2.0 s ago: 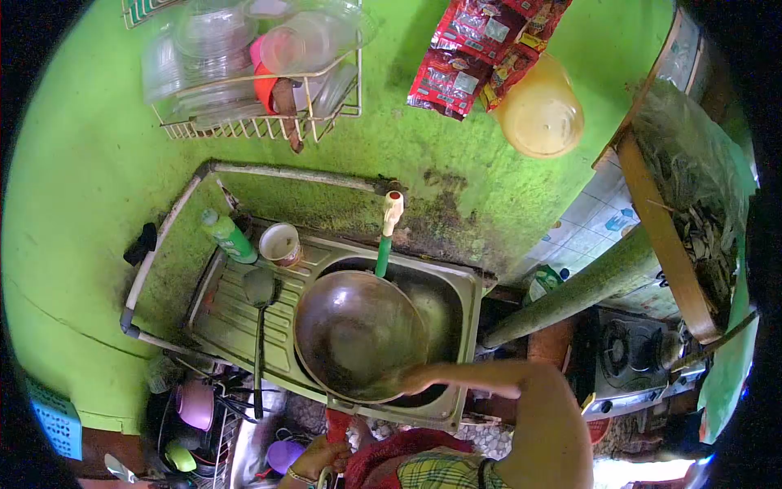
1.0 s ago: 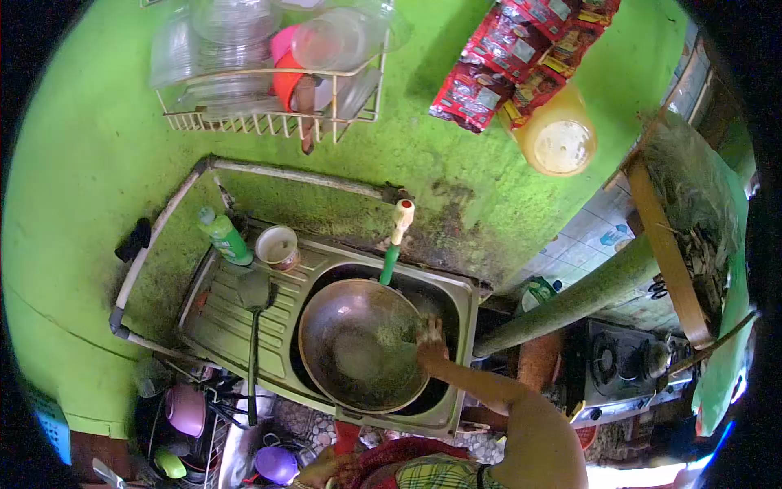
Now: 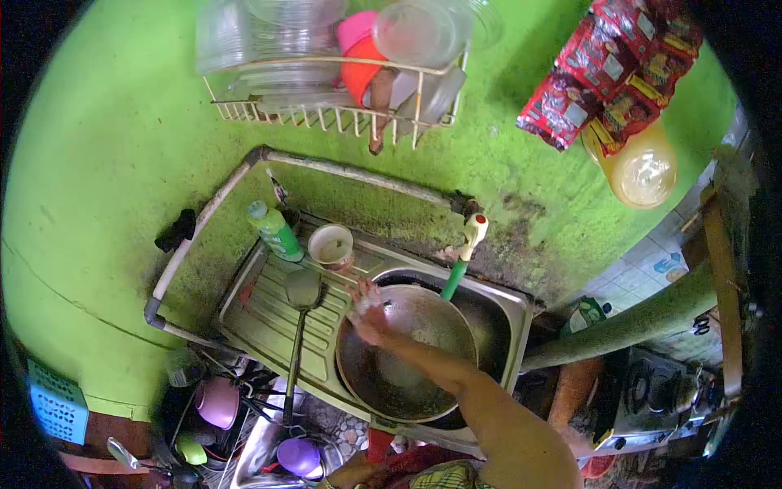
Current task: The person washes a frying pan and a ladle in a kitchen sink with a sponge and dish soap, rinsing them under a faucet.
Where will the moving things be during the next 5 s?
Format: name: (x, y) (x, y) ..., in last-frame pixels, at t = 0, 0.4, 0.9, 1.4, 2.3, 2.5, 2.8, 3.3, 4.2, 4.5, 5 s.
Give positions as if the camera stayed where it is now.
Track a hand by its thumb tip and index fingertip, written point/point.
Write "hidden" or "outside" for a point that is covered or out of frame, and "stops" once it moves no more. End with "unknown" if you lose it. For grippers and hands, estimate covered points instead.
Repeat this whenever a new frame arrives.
dish sponge: (362, 300) (370, 299) (341, 370) (346, 369) (405, 412) (356, 380) (443, 407) (413, 382) (366, 340) (426, 356) (424, 332)
right hand: (353, 311)/(358, 286) (350, 316)/(360, 289) (331, 380)/(337, 358) (347, 374)/(335, 367) (400, 398)/(383, 410) (386, 396)/(369, 407) (426, 410)/(414, 408) unknown

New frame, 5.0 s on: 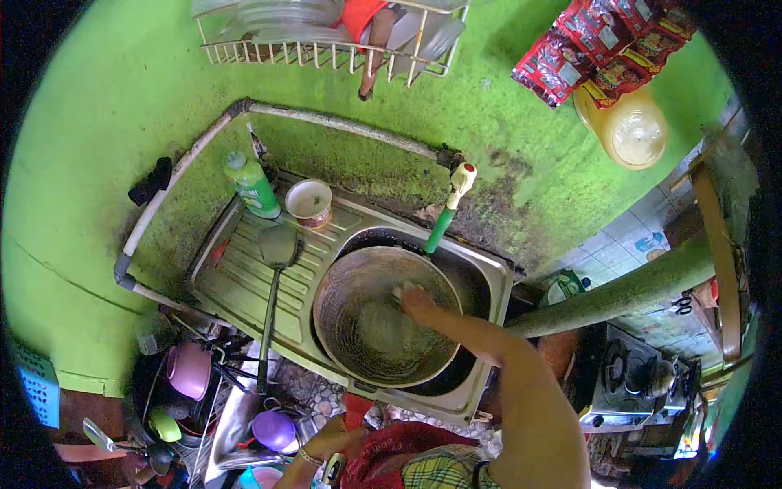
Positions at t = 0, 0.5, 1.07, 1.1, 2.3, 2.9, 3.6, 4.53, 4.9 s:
frying pan with red handle: (386, 319) (388, 319) (391, 319) (390, 319) (394, 320) (395, 320) (401, 324) (406, 335) (407, 328)
dish sponge: (402, 293) (380, 266) (367, 266) (382, 257) (429, 260) (332, 295) (348, 365) (444, 367) (409, 374)
right hand: (398, 301)/(400, 301) (384, 286)/(382, 279) (372, 281)/(368, 269) (384, 273)/(379, 260) (423, 273)/(428, 264) (327, 294)/(329, 288) (358, 378)/(352, 358) (442, 382)/(421, 375) (416, 390)/(402, 378)

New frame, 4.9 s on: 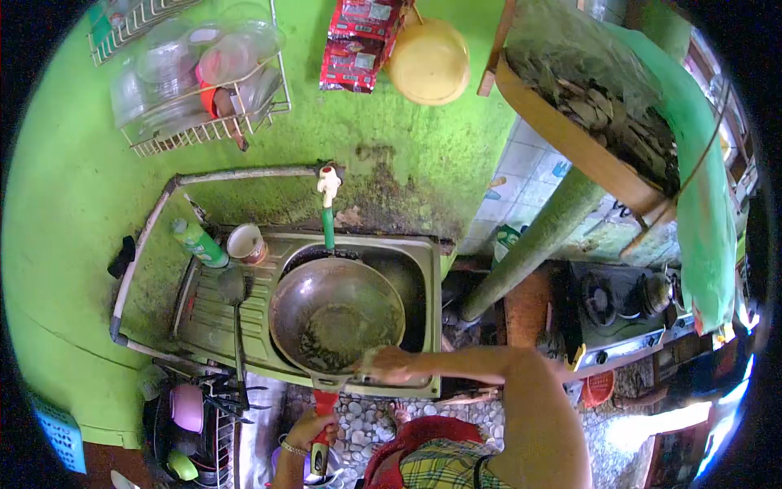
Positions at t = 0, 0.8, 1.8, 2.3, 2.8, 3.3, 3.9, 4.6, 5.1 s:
frying pan with red handle: (336, 318) (334, 315) (376, 361) (362, 335) (331, 348) (334, 317) (322, 321) (319, 318) (305, 321)
dish sponge: (365, 363) (285, 309) (359, 323) (316, 290) (385, 324) (351, 313) (257, 238) (232, 240) (232, 240)
cream faucet handle: (328, 178) (328, 178) (328, 178) (328, 178) (328, 178) (328, 178) (328, 178) (344, 175) (351, 173)
left hand: (339, 419)/(332, 420) (332, 415)/(328, 419) (315, 417)/(308, 416) (224, 313)/(230, 329) (212, 289)/(211, 298) (224, 320)/(229, 328) (238, 344)/(240, 343) (243, 333)/(245, 330) (236, 315)/(237, 317)
right hand: (375, 375)/(362, 369) (272, 317)/(275, 292) (369, 352)/(379, 325) (320, 341)/(323, 331) (378, 335)/(387, 323) (334, 335)/(339, 323) (223, 250)/(219, 239) (341, 178)/(336, 177) (333, 262)/(329, 269)

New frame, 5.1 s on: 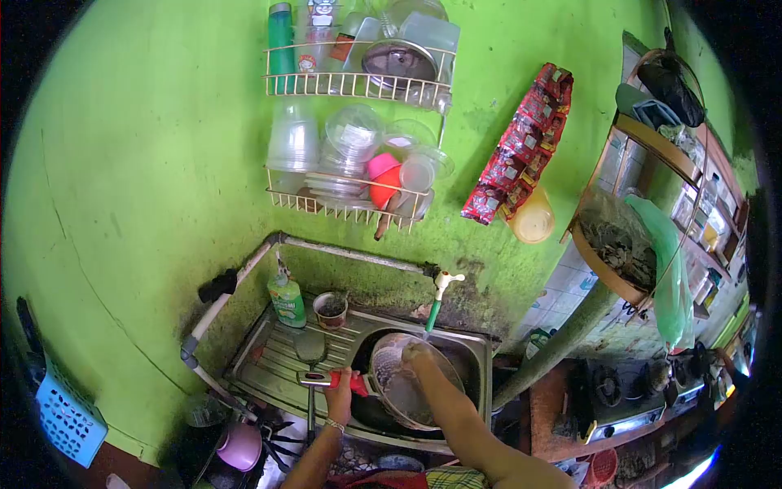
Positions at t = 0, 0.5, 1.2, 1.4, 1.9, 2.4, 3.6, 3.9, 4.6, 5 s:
frying pan with red handle: (413, 381) (413, 382) (414, 382) (415, 382) (415, 380) (412, 381) (411, 380) (411, 379) (397, 380) (394, 374)
left hand: (348, 369)/(347, 372) (348, 372)/(345, 373) (345, 373)/(343, 375) (346, 373)/(344, 375) (344, 362)/(344, 362) (348, 344)/(351, 343) (358, 360)/(354, 357) (358, 367)/(352, 357) (296, 375)/(304, 374) (274, 360)/(294, 364)
right hand: (409, 344)/(404, 350) (422, 317)/(408, 316) (421, 330)/(420, 332) (424, 334)/(426, 335) (372, 330)/(376, 340) (416, 337)/(414, 338) (412, 335)/(404, 335) (387, 344)/(378, 343) (324, 311)/(328, 308) (341, 305)/(340, 299)

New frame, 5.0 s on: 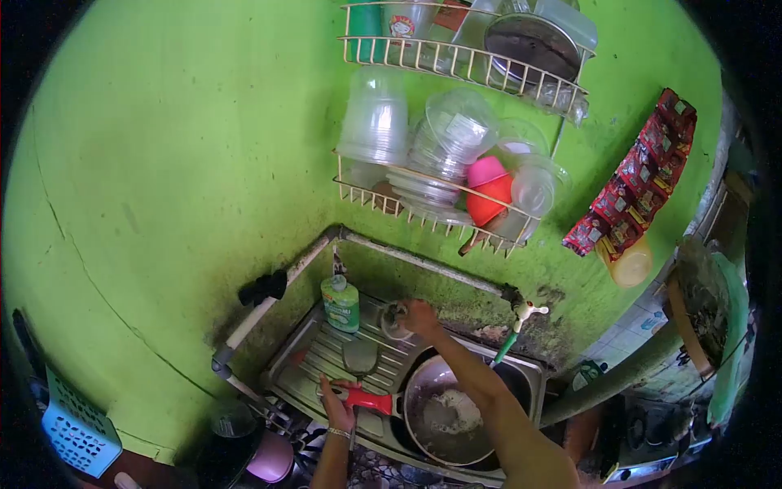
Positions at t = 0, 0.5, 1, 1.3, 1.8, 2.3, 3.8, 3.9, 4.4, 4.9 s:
frying pan with red handle: (455, 408) (474, 406) (475, 412) (479, 413) (475, 417) (478, 424) (452, 405) (456, 405) (470, 409) (474, 414)
dish sponge: (395, 315) (384, 364) (411, 382) (405, 383) (402, 386) (387, 387) (378, 314) stops
left hand: (322, 379)/(344, 384) (365, 353)/(380, 358) (371, 354)/(387, 354) (387, 354)/(394, 356) (381, 365)/(383, 367) (362, 338)/(384, 333) (336, 377)/(368, 370) (342, 374)/(374, 369) (362, 371)/(387, 366) (363, 383)/(386, 374)
right hand: (402, 316)/(402, 309) (386, 377)/(391, 364) (399, 398)/(410, 384) (398, 397)/(401, 369) (392, 405)/(394, 377) (378, 401)/(381, 378) (390, 308)/(393, 302) (431, 334)/(426, 331) (492, 356)/(475, 348) (480, 353)/(460, 355)

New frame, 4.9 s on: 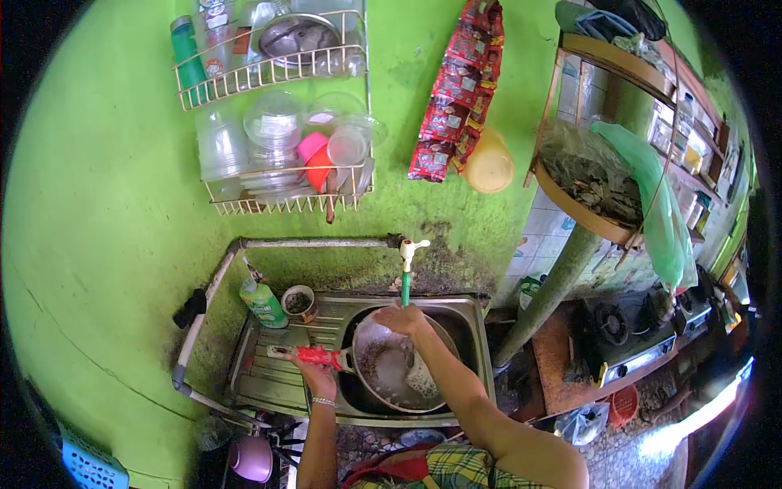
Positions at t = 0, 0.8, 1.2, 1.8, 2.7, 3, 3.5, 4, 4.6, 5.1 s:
left hand: (287, 359)/(308, 347) (289, 330)/(312, 323) (292, 319)/(316, 315) (291, 318)/(315, 312) (296, 317)/(316, 313) (296, 320)/(315, 317) (295, 321)/(315, 318) (296, 324)/(315, 321) (307, 325)/(317, 321) (327, 329)/(326, 328)
right hand: (393, 304)/(378, 312) (397, 309)/(378, 315) (405, 316)/(386, 318) (400, 316)/(381, 317) (371, 310)/(365, 312) (401, 312)/(396, 313) (393, 312)/(387, 312) (410, 305)/(413, 310) (330, 309)/(319, 307) (409, 309)/(410, 313)

